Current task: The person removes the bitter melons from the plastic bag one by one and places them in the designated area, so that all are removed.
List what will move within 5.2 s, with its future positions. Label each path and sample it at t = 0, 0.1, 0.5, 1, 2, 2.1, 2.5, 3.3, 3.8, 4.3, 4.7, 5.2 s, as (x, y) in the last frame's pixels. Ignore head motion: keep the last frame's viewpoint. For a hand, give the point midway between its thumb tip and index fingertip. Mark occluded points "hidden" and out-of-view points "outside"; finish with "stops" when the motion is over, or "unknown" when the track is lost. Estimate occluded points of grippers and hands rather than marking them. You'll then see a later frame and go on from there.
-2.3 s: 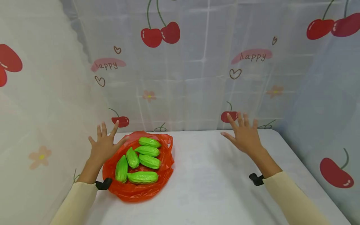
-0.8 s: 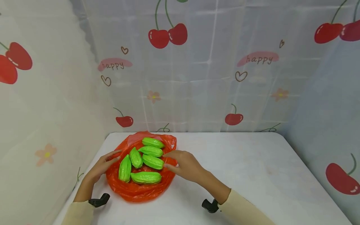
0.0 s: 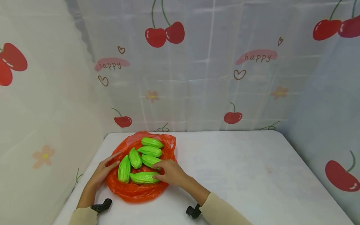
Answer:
green bitter melon: (145, 178) (145, 178) (145, 178) (145, 179) (147, 176) (147, 175) (148, 171) (152, 162) (157, 156) (164, 150) (170, 145) (177, 141)
right hand: (154, 173) (154, 174) (154, 175) (153, 178) (154, 175) (154, 174) (156, 170) (161, 162) (165, 156) (173, 149) (179, 145) (185, 141)

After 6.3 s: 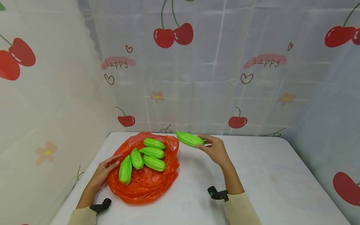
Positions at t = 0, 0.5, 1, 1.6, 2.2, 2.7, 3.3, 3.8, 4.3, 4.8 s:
green bitter melon: (191, 140) (195, 140) (198, 143) (200, 147) (201, 148) stops
right hand: (199, 141) (203, 142) (205, 144) (208, 148) (208, 149) (208, 150) (208, 149) (208, 144) (205, 140) (195, 142)

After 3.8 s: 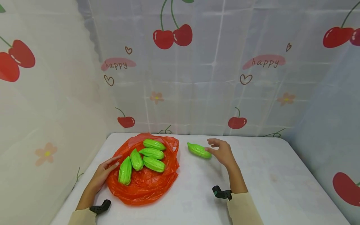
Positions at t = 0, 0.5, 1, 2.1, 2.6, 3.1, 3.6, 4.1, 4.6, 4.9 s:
right hand: (208, 144) (205, 141) (195, 143) (168, 158) (163, 161) (161, 162) (161, 163) (161, 164) stops

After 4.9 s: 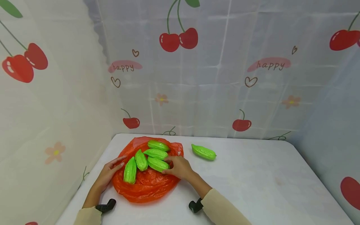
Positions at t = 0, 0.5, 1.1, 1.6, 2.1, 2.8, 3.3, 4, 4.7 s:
green bitter melon: (159, 165) (159, 165) (160, 164) (160, 165) (167, 164) (174, 160) (182, 155) (193, 148) (205, 143)
right hand: (164, 167) (164, 167) (166, 165) (168, 166) (173, 165) (182, 162) (190, 157) (201, 151) (213, 146)

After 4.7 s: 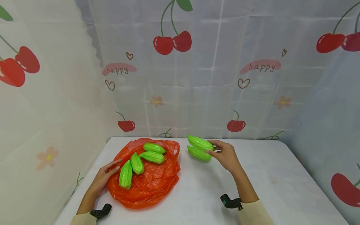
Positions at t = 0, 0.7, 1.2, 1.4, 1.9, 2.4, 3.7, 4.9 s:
green bitter melon: (201, 144) (209, 143) (215, 144) (216, 145) (218, 148) (219, 150) (219, 152) (219, 155)
right hand: (209, 147) (217, 146) (222, 147) (224, 147) (226, 150) (226, 152) (226, 155) (226, 146)

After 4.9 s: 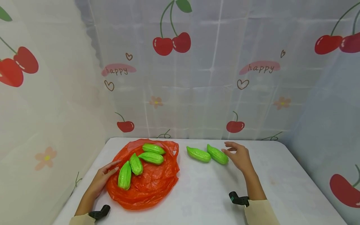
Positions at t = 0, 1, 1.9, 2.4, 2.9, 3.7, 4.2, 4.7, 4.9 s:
right hand: (225, 146) (196, 149) (167, 155) (160, 154) (158, 155) stops

